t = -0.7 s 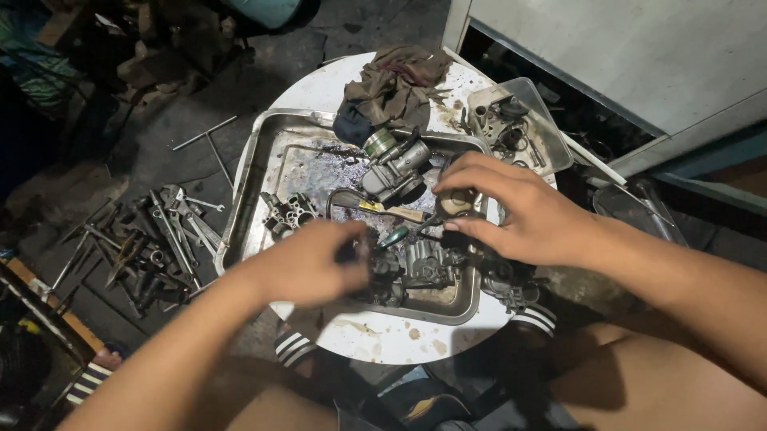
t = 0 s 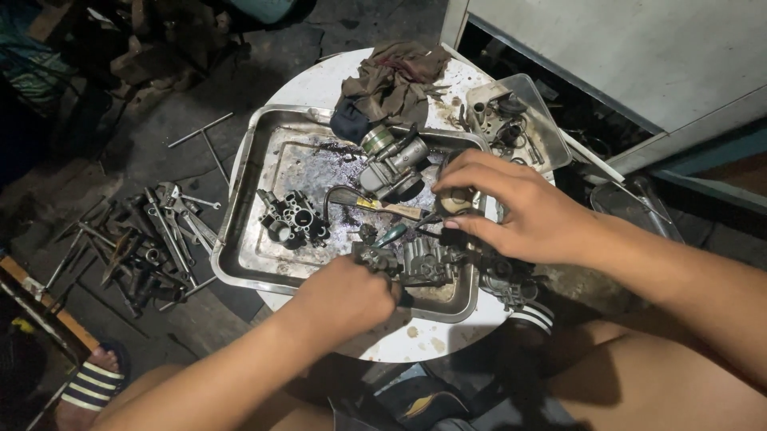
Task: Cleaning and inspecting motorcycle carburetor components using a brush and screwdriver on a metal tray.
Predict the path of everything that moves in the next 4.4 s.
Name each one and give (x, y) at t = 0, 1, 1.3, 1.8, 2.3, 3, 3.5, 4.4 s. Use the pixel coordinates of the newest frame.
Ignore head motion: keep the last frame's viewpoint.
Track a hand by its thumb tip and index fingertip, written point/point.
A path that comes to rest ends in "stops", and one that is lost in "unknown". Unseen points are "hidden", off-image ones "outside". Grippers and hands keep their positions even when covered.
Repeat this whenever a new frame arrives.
round tan carburetor part: (455, 200) (456, 192) (436, 185) (465, 170) hidden hidden hidden hidden
left hand: (371, 301)/(371, 301) (352, 262)/(388, 242) (387, 247)/(388, 219) (390, 255)/(393, 230) (384, 249)/(384, 242) (391, 258)/(386, 243) (384, 269)/(384, 239) (386, 265)/(390, 231)
right hand: (452, 225)/(435, 188) (452, 218)/(434, 179) (424, 206)/(418, 170) (451, 198)/(460, 169) (475, 239)/(470, 218) (404, 245)/(402, 233) (408, 248)/(415, 239) (413, 247)/(420, 247)

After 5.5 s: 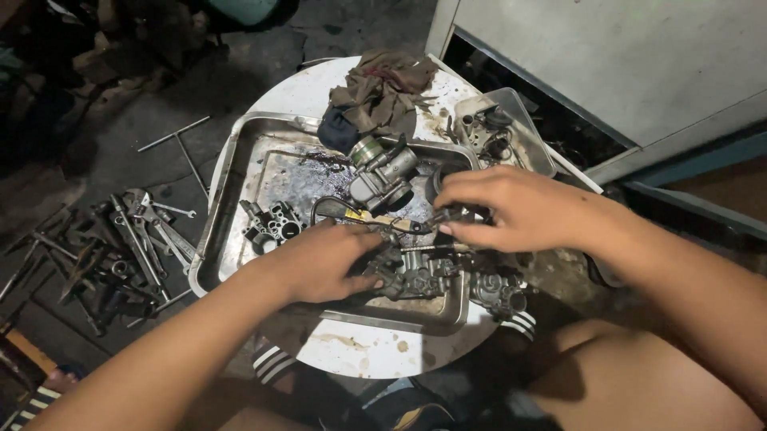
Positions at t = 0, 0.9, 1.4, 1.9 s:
small dark carburetor body: (383, 271) (368, 292) stops
thin black rubber gasket: (330, 204) (335, 210) (352, 176) (287, 156)
left hand: (376, 280)/(382, 244) (356, 262)/(354, 250) (381, 177)/(383, 173) (289, 131)/(299, 155)
right hand: (452, 227)/(434, 213) (441, 218)/(424, 216) (408, 205)/(396, 204) (416, 233)/(412, 228)

